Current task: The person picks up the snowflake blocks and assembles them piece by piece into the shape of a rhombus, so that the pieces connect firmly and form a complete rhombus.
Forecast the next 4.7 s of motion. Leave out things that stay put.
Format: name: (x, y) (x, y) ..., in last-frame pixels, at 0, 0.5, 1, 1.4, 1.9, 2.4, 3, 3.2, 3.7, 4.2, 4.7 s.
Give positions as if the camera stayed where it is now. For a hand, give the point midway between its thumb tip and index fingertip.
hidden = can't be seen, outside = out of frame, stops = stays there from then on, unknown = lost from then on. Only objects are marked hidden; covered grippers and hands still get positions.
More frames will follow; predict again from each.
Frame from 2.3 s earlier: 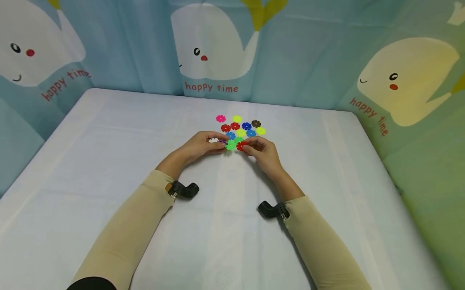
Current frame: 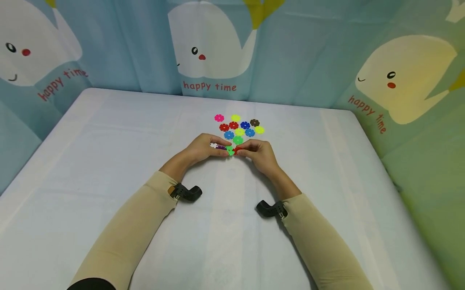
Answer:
white, purple and green snowflake block chain: (222, 147) (222, 146) (223, 148) (225, 151) (225, 155) (222, 159) (222, 158) (221, 158) (219, 156) stops
red snowflake block: (237, 150) (237, 147) (239, 147) (239, 146) (238, 147) (236, 149) (235, 147) (234, 147) (232, 146) stops
left hand: (239, 150) (240, 147) (238, 141) (238, 145) (241, 147) (245, 148) (241, 145) (241, 144) (240, 141) stops
right hand: (247, 150) (247, 149) (249, 146) (248, 146) (248, 146) (248, 146) (247, 146) (247, 146) (248, 146) (251, 144) (272, 130)

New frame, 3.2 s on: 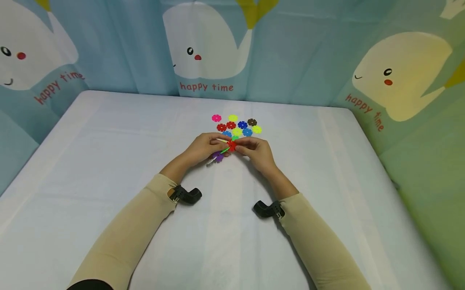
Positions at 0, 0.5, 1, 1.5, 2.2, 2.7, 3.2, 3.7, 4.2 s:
yellow snowflake block: (257, 129) (257, 129) (257, 129) (257, 129) (256, 129) (258, 129) (258, 130) (253, 135) (250, 136)
right hand: (244, 146) (245, 145) (249, 144) (269, 129) (268, 126) (268, 129) (268, 128) (263, 133) (260, 135)

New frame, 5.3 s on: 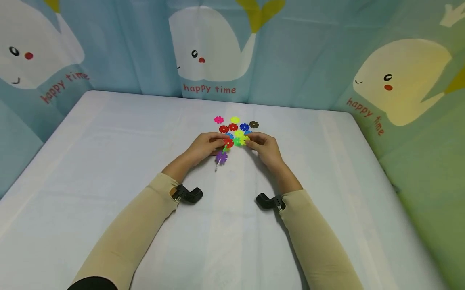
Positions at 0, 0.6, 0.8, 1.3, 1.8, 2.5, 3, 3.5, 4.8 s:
yellow snowflake block: (244, 140) (242, 140) (242, 140) (242, 140) (238, 140) (234, 140) stops
right hand: (255, 140) (252, 139) (253, 139) (252, 139) (249, 140) (245, 138) (244, 137) (240, 140) (244, 138)

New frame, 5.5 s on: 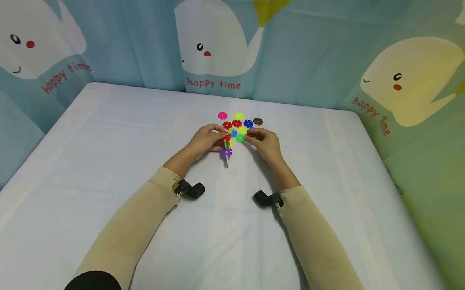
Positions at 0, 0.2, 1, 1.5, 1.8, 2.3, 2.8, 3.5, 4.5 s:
green snowflake block: (240, 139) (240, 139) (241, 137) (243, 138) (242, 137) (238, 128) (234, 127) stops
right hand: (255, 134) (253, 136) (251, 137) (253, 138) (253, 133) (250, 126) (245, 124) (243, 126) (243, 128)

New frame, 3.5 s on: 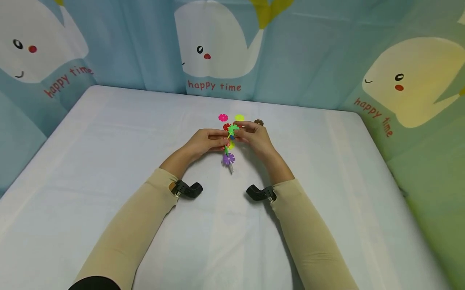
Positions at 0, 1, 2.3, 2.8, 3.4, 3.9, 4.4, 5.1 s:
green snowflake block: (232, 129) (232, 131) (231, 134) (228, 136) stops
right hand: (243, 127) (243, 129) (241, 131) (239, 133) (256, 126) (274, 125) (272, 119) (271, 123)

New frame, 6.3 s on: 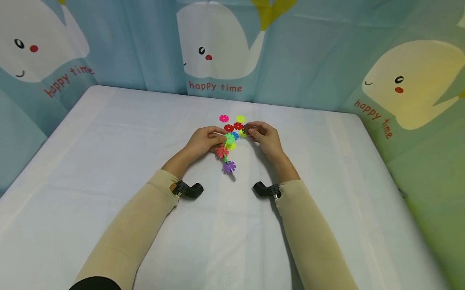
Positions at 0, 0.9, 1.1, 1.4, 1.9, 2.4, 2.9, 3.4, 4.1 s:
brown snowflake block: (246, 129) (236, 129) (236, 130) (236, 129) (235, 129) stops
right hand: (258, 127) (247, 127) (246, 127) (245, 127) (245, 128) stops

